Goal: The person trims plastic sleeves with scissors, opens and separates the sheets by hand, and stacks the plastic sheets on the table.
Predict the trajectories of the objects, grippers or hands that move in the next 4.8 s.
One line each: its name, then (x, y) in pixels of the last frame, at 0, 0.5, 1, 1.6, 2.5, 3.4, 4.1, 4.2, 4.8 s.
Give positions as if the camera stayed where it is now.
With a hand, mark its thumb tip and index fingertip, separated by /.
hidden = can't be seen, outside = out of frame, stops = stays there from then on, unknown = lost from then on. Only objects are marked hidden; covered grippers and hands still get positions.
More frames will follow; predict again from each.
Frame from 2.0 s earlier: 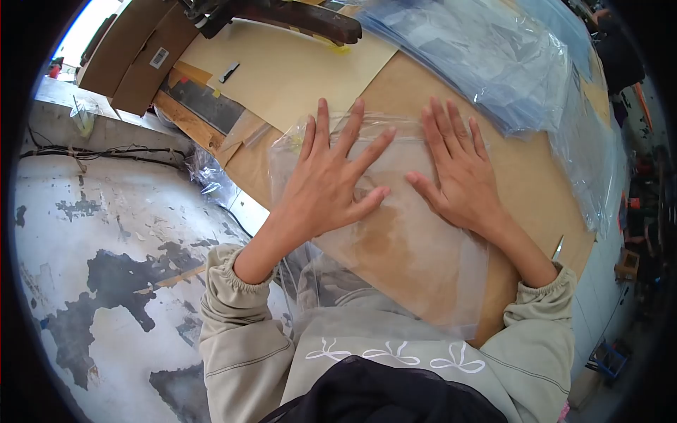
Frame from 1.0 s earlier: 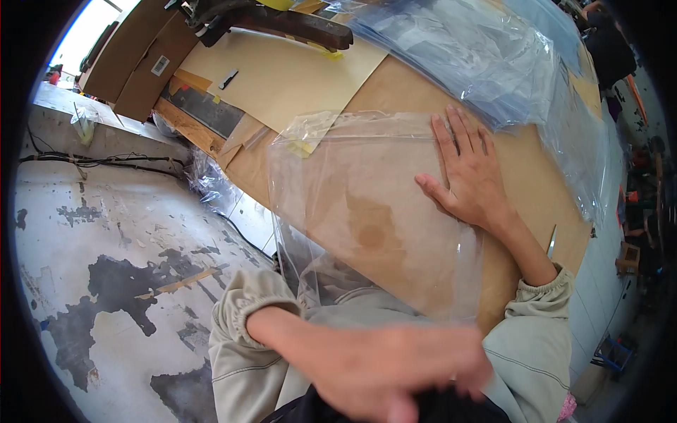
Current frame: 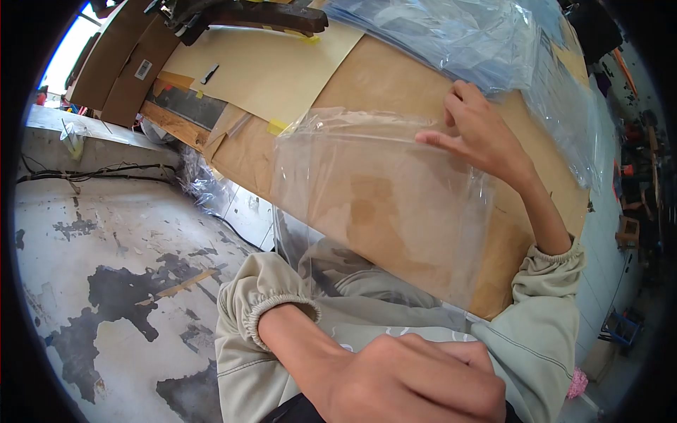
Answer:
single clear plastic sleeve: (381, 206) (458, 200) hidden (580, 20) stops
thick stack of clear plastic sleeves: (439, 30) (439, 30) (439, 30) (439, 30) (439, 30) (436, 24) (440, 35) (446, 34) outside
left hand: outside outside (439, 414)/(457, 393) (338, 251)/(347, 248) (425, 55)/(446, 28) outside outside outside outside
right hand: (428, 144)/(447, 116) (554, 158)/(540, 145) unknown

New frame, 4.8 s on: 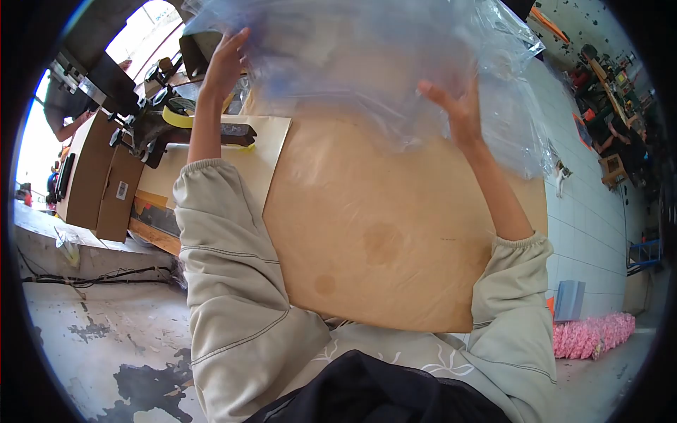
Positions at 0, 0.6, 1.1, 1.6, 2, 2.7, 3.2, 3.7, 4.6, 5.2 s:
thick stack of clear plastic sleeves: (349, 53) (350, 69) (344, 97) (343, 100) (342, 98) stops
left hand: (244, 25)/(251, 20) (288, 19)/(267, 26) (281, 123)/(274, 91) (296, 145)/(284, 107) (291, 137)/(287, 108) (373, 293)/(373, 245) (157, 1)/outside outside outside (98, 51)/(83, 57)
right hand: (421, 78)/(455, 42) (425, 56)/(423, 66) (394, 84)/(396, 90) (392, 88)/(396, 91) (397, 81)/(402, 81) (375, 262)/(368, 230) (378, 256)/(367, 231) (380, 249)/(367, 228) (380, 251)/(367, 226) (385, 241)/(375, 223)

